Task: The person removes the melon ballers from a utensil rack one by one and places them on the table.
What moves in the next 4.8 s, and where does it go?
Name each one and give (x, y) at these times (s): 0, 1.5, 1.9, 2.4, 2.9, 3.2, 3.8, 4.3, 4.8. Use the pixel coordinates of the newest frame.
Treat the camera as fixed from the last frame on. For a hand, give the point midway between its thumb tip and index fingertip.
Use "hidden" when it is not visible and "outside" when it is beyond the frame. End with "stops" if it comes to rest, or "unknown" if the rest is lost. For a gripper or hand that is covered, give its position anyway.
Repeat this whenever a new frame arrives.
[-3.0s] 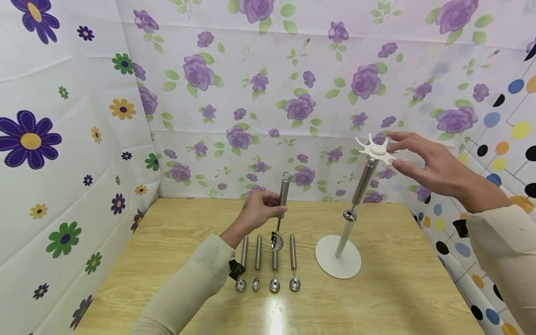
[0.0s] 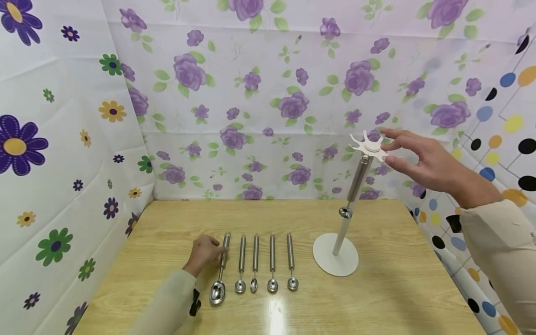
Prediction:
small steel melon baller: (355, 187) (355, 187) (354, 188) (355, 189) (330, 190) (301, 198) (256, 217) (221, 240) (206, 261)
left hand: (223, 245) (322, 196) (350, 191) (352, 192) (327, 192) (300, 199) (256, 213) (222, 234) (208, 253)

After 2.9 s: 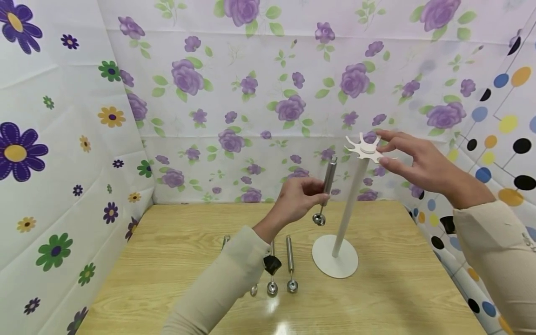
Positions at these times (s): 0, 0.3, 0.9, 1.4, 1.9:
small steel melon baller: (327, 192) (299, 199) (254, 220) (220, 243) (206, 264)
left hand: (324, 194) (298, 201) (254, 215) (221, 237) (207, 256)

